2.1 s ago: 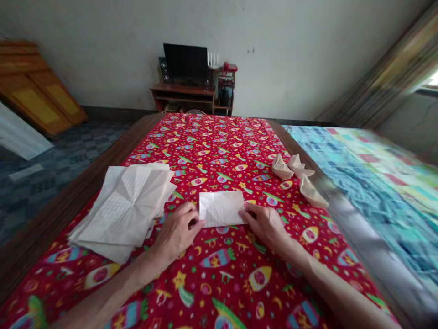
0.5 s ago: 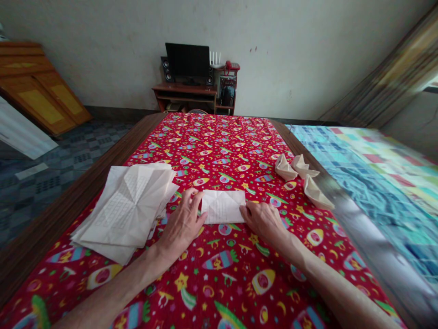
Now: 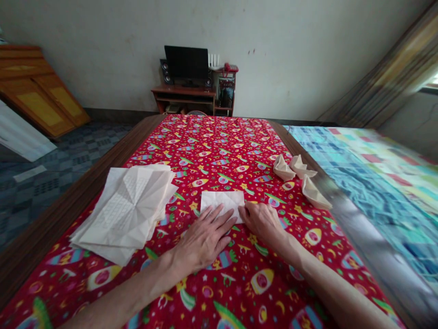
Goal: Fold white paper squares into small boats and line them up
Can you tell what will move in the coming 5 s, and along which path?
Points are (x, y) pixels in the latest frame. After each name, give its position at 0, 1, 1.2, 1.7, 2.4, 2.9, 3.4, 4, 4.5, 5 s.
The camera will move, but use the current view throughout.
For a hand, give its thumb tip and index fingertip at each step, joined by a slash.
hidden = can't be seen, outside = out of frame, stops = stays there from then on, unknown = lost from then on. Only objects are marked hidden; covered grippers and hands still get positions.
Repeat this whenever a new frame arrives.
white folded paper: (223, 205) (223, 207) (223, 207) (225, 207) (224, 205) (224, 203) (218, 218) (221, 220) (221, 218) (220, 212)
left hand: (230, 239)/(238, 220) (214, 241)/(221, 221) (219, 235)/(216, 214) (223, 218)/(223, 198) (207, 219)/(210, 201) (209, 221)/(215, 216) (205, 222)/(217, 208) (201, 233)/(213, 233) (205, 227)/(211, 229) (205, 217)/(204, 225)
right hand: (242, 208)/(248, 216) (242, 251)/(236, 221) (241, 229)/(234, 224) (233, 220)/(232, 198) (224, 231)/(217, 223) (226, 227)/(220, 221) (230, 233)/(220, 226) (243, 228)/(236, 228) (242, 226)/(236, 227) (237, 216)/(240, 225)

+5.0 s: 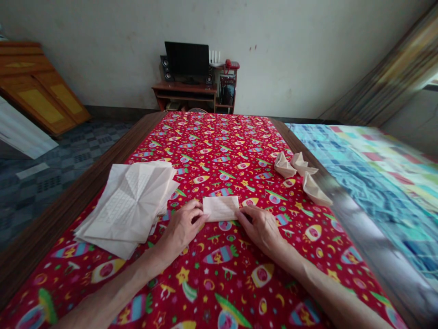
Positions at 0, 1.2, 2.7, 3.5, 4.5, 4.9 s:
left hand: (207, 213)/(205, 221) (207, 210)/(210, 198) (217, 233)/(230, 219) (204, 234)/(218, 223) (199, 231)/(210, 222) (197, 228)/(210, 219)
right hand: (238, 212)/(241, 221) (237, 211)/(243, 219) (225, 241)/(224, 209) (238, 242)/(229, 218) (234, 214)/(241, 213) (238, 212)/(244, 219)

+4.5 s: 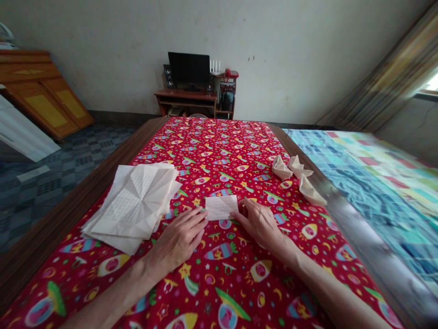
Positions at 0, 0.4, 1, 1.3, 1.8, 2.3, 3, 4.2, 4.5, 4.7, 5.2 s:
white folded paper: (222, 207) (227, 205) (236, 195) (235, 194) (232, 196) (218, 215) (218, 212) stops
left hand: (201, 229)/(211, 221) (199, 225)/(211, 217) (205, 223)/(218, 216) (204, 224)/(217, 218) (203, 223)/(219, 210) (212, 236)/(217, 234) (208, 227)/(206, 235) (208, 226)/(202, 234) (209, 226)/(218, 213) (208, 232)/(221, 223) (197, 242)/(219, 224)
right hand: (234, 213)/(240, 212) (237, 211)/(243, 218) (246, 205)/(252, 207) (245, 204)/(252, 197) (246, 208)/(245, 210) (230, 233)/(228, 234) (231, 226)/(230, 229) (230, 224)/(232, 227) (232, 228)/(226, 230) (231, 230)/(223, 227) (234, 232)/(227, 229)

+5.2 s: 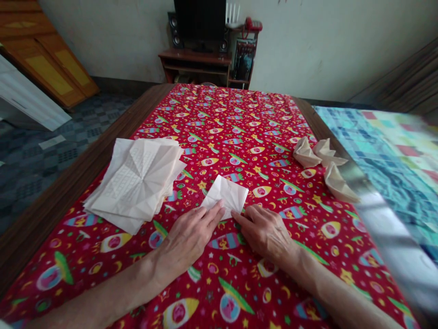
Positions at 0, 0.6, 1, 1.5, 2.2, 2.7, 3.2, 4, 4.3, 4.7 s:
white folded paper: (226, 197) (225, 197) (223, 199) (222, 200) (250, 206) (246, 203) (245, 202) (237, 201) stops
left hand: (201, 228)/(225, 212) (202, 229)/(229, 216) (189, 235)/(216, 224) (194, 236)/(215, 226) (232, 204)/(242, 201) (227, 222)/(238, 213) (223, 218)/(234, 211) (216, 222)/(230, 212) (217, 221)/(233, 211) (217, 222)/(234, 212)
right hand: (242, 222)/(234, 217) (245, 224)/(235, 216) (247, 225)/(236, 218) (239, 193)/(239, 180) (265, 214)/(269, 192) (260, 240)/(250, 226) (251, 235)/(242, 226) (245, 213)/(252, 225) (243, 210)/(252, 221) (244, 208)/(253, 219)

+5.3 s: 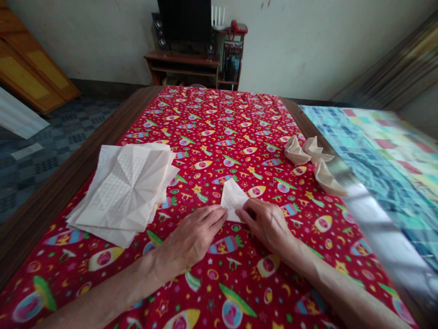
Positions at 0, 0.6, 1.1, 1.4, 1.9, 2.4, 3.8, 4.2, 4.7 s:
left hand: (214, 230)/(231, 216) (217, 218)/(234, 213) (232, 201)/(239, 196) (233, 199)/(230, 198) (233, 199)/(235, 190) (222, 212)/(235, 208) (224, 228)/(233, 213) (222, 229)/(231, 214) (219, 214)/(223, 219)
right hand: (240, 210)/(247, 218) (239, 211)/(247, 218) (242, 214)/(246, 218) (242, 213)/(246, 219) (240, 212)/(246, 218) (241, 212)/(246, 218) (243, 253)/(237, 219) (246, 251)/(238, 221) (256, 234)/(247, 226)

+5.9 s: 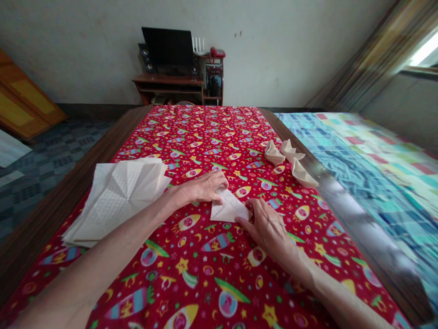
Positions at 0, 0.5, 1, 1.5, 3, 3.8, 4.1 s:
left hand: (221, 202)/(224, 190) (219, 199)/(220, 195) (209, 203)/(205, 204) (209, 203)/(206, 204) (202, 209)/(208, 209) (225, 235)/(232, 213) (209, 235)/(218, 215)
right hand: (239, 218)/(247, 210) (243, 215)/(243, 209) (236, 194)/(234, 199) (240, 216)/(233, 190) (239, 208)/(231, 208) (234, 230)/(226, 207) (240, 228)/(231, 209)

